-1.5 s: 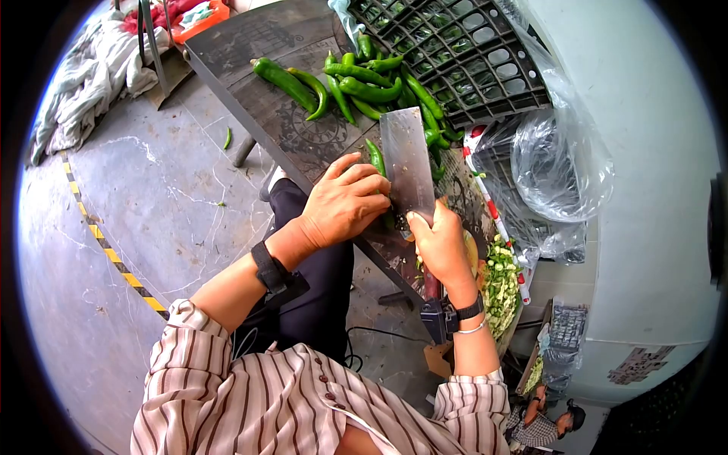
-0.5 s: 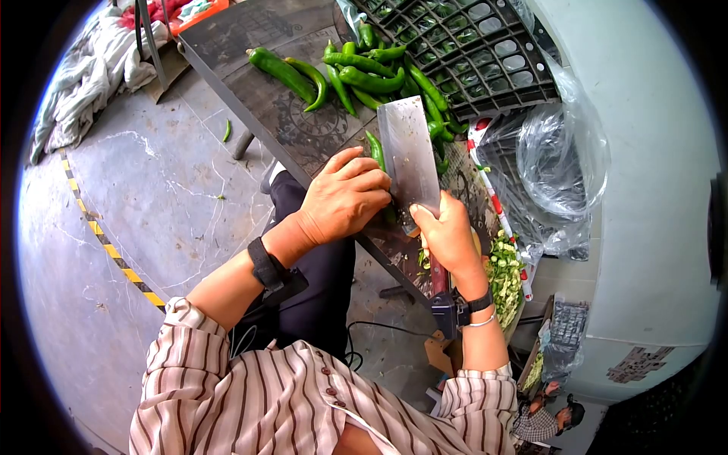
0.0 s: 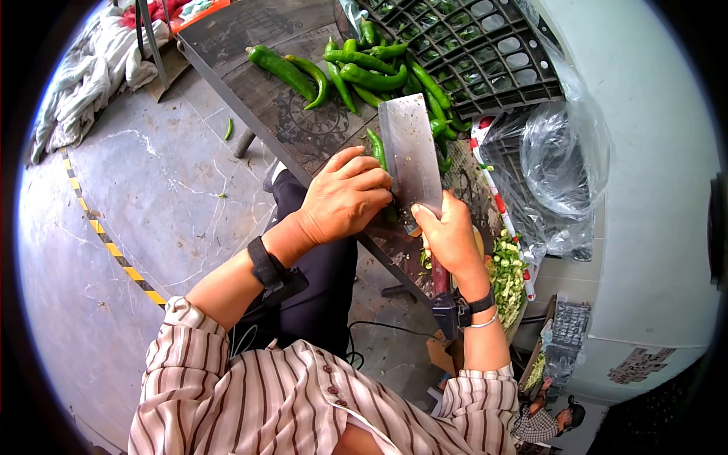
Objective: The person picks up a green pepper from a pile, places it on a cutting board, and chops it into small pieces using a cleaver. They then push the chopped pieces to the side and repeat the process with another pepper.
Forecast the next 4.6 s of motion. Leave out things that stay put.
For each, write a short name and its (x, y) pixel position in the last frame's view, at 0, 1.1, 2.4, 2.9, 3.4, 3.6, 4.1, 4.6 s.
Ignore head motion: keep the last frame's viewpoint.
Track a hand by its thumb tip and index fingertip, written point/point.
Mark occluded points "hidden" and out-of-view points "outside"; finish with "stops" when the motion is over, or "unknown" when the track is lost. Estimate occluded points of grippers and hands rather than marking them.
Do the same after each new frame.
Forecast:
cleaver with reddish wooden handle: (414, 172) (412, 171) (408, 169) (408, 166) (409, 165) (402, 156) (400, 145) (407, 168)
right hand: (415, 205)/(416, 208) (414, 203)/(414, 202) (413, 200)/(411, 199) (411, 199)/(416, 204) (412, 200)/(416, 205) (405, 190)/(410, 194) (409, 175)/(410, 173) (418, 207)/(415, 208)

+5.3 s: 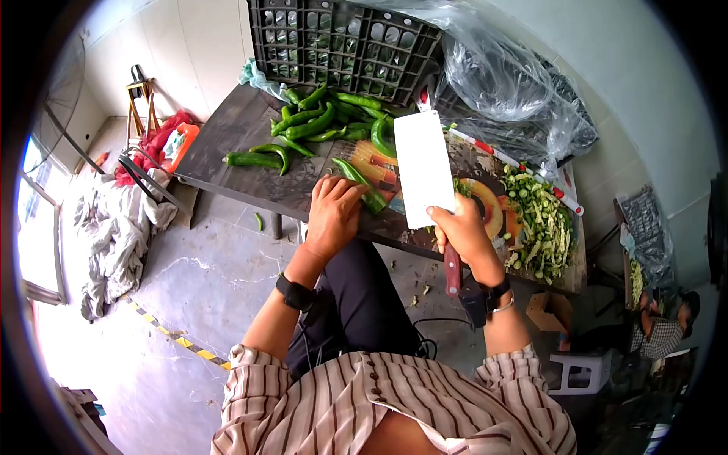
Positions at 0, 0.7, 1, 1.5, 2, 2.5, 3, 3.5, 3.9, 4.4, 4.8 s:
cleaver with reddish wooden handle: (428, 185) (428, 209) (432, 213) (443, 224) (475, 233) (539, 259) (509, 230) (522, 223) (523, 237) (508, 239) (509, 240)
split green pepper: (362, 187) (361, 186) (362, 189) (357, 186) (400, 207) (468, 248) stops
left hand: (360, 200)/(366, 187) (361, 197)/(373, 177) (357, 188)/(369, 169) (345, 182)/(345, 176) (393, 211)/(390, 207) (472, 238)/(468, 237) (469, 238)/(464, 240) (472, 243)/(467, 242) (473, 240)/(470, 235) (471, 246)/(467, 240) (468, 263)/(469, 245)
right hand: (428, 206)/(426, 206) (431, 229)/(428, 228) (433, 232)/(431, 233) (442, 244)/(439, 241) (471, 254)/(468, 253) (528, 272)/(525, 270) (499, 249)/(493, 256) (514, 238)/(511, 247) (511, 253)/(509, 255) (495, 257)/(491, 260) (497, 257)/(493, 259)

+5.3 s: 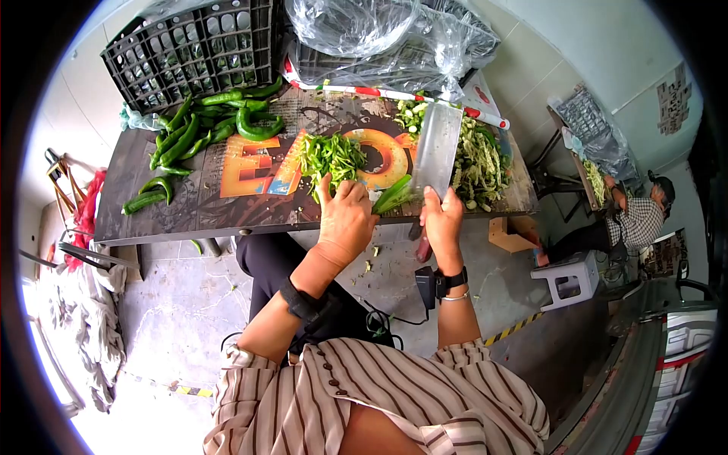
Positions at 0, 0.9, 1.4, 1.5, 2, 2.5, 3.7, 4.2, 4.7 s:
cleaver with reddish wooden handle: (435, 165) (457, 168) (420, 164) (417, 166) (414, 174) (416, 181) (443, 197) (405, 182) (319, 168)
split green pepper: (383, 201) (373, 206) (232, 192) (237, 192) (246, 201) (246, 193) (246, 202) (275, 195) (273, 198)
left hand: (373, 217)/(366, 202) (357, 218)/(350, 208) (234, 204)/(220, 208) (240, 206)/(226, 209) (230, 199)/(244, 167) (223, 164)/(233, 155) (234, 196)/(260, 177) (272, 208)/(273, 181) (265, 206)/(270, 190)
right hand: (428, 185)/(425, 191) (446, 185)/(442, 184) (413, 186)/(411, 186) (411, 189)/(408, 189) (408, 197)/(405, 198) (409, 204)/(407, 204) (437, 212)/(435, 210) (401, 207)/(400, 209) (334, 194)/(341, 199)

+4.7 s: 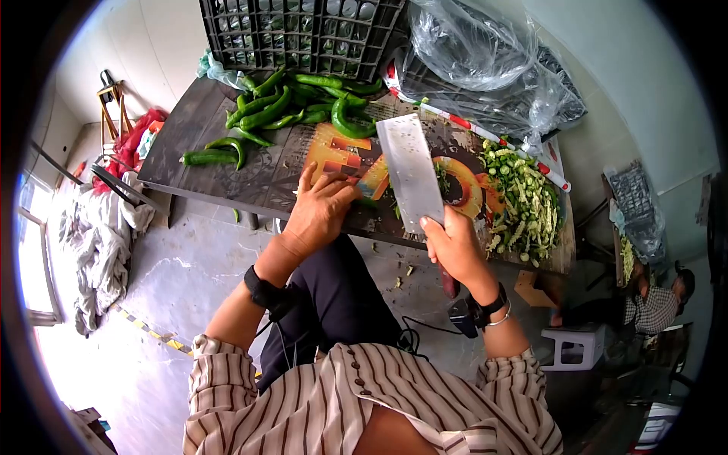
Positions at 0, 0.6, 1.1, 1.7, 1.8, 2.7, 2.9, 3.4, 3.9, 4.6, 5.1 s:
cleaver with reddish wooden handle: (415, 188) (368, 175) (365, 174) (361, 166) (355, 161) (354, 163) (358, 154) (356, 168) (350, 166) stops
right hand: (424, 216)/(427, 223) (392, 203)/(403, 204) (388, 200)/(399, 199) (379, 191)/(394, 194) (374, 187)/(389, 189) (375, 192)/(390, 193) (375, 180)/(388, 184) (377, 193)/(392, 193) (375, 190)/(389, 190) (374, 188)/(390, 186) (370, 184)/(383, 183)

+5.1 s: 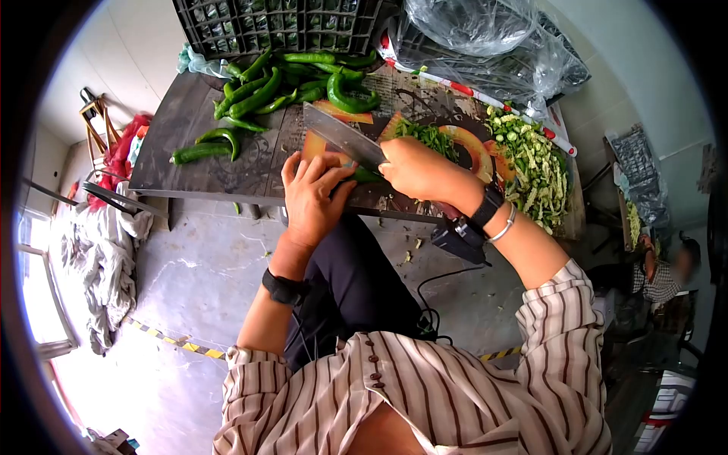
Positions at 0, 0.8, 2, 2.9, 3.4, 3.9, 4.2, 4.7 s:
cleaver with reddish wooden handle: (353, 143) (357, 147) (361, 146) (358, 147) (362, 124) (353, 144) (351, 145) (357, 132)
left hand: (350, 179)/(350, 166) (349, 183)/(349, 171) (339, 179)/(341, 165) (337, 183)/(339, 175) stops
right hand: (377, 160)/(391, 158) (382, 166)/(400, 163) (384, 167)/(398, 165) (383, 167)/(399, 170) (384, 146)/(396, 152) (380, 167)/(397, 168) (380, 167)/(396, 170) (380, 154)/(395, 160)

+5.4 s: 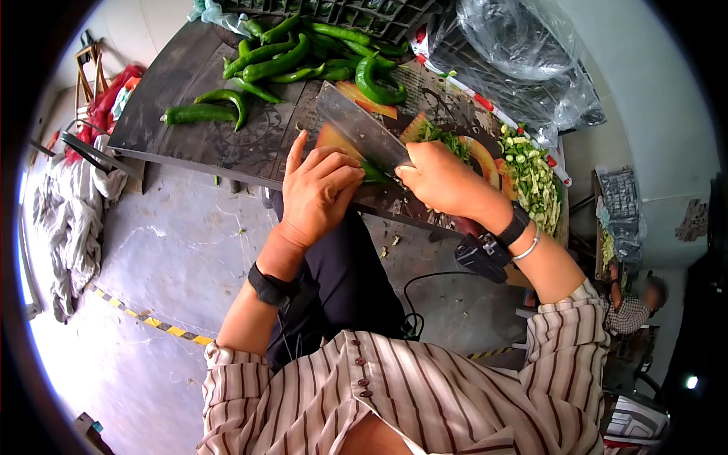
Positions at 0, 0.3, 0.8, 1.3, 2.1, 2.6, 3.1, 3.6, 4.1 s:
cleaver with reddish wooden handle: (371, 136) (360, 128) (375, 139) (364, 139) (381, 126) (369, 144) (361, 138) (379, 116) (369, 147)
right hand: (396, 164)/(409, 164) (390, 159)/(398, 162) (401, 168)/(413, 170) (397, 166)/(410, 172) (406, 158)/(411, 164) (399, 171)/(409, 176) (390, 168)/(401, 176) (399, 152)/(393, 156) (395, 174)/(407, 178)

